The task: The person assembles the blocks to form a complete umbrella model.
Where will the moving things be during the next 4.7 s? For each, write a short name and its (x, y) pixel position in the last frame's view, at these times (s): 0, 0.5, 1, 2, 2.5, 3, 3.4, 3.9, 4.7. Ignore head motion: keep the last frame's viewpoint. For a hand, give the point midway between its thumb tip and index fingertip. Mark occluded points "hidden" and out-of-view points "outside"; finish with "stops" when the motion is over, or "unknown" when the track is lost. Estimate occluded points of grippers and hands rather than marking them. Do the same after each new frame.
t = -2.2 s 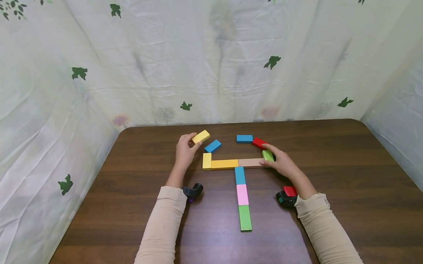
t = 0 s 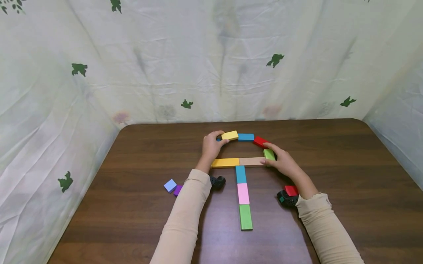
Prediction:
left hand: (221, 136) (221, 136) (221, 137) (217, 132) (209, 126) (198, 129) (188, 142) (176, 165) (179, 188)
right hand: (256, 152) (256, 152) (256, 152) (256, 152) (256, 148) (259, 142) (266, 146) (277, 158) (287, 178)

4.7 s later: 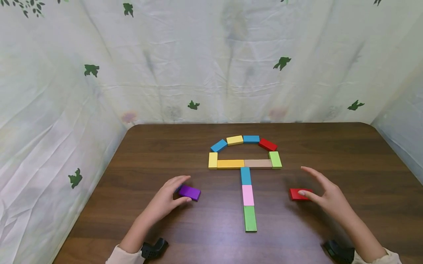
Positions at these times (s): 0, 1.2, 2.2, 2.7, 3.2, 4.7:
purple rectangular block: (190, 193) (191, 194) (203, 205) (210, 214) (216, 225) (220, 234)
red rectangular block: (301, 194) (302, 195) (290, 197) (277, 211) (266, 227) (256, 247)
left hand: (184, 188) (187, 193) (199, 204) (205, 214) (212, 225) (212, 231)
right hand: (293, 180) (293, 194) (283, 199) (270, 213) (259, 228) (249, 248)

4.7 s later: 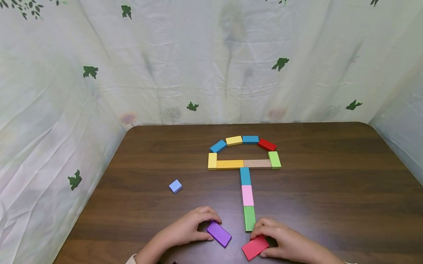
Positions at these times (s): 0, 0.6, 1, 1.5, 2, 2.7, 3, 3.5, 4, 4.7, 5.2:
red rectangular block: (256, 247) (252, 248) (249, 247) (247, 246) stops
right hand: (249, 248) (249, 246) (245, 246) (243, 244) (241, 240) (237, 236) (237, 236) (237, 236) (238, 236) (240, 229) unknown

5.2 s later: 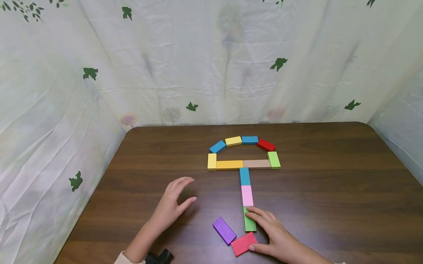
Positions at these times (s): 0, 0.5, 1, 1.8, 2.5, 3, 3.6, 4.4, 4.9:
small light blue square block: (175, 187) (175, 187) (175, 187) (175, 187) (178, 185) (185, 187) (194, 192) (202, 199) (205, 204)
left hand: (189, 190) (178, 184) (173, 184) (172, 186) (175, 185) (181, 186) (190, 192) (199, 199) (202, 204)

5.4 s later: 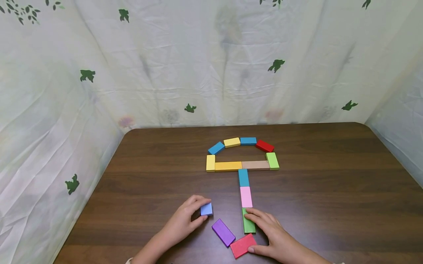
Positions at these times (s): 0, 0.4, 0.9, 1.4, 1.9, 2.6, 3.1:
small light blue square block: (206, 210) (207, 212) (207, 212) (207, 213) (210, 214) stops

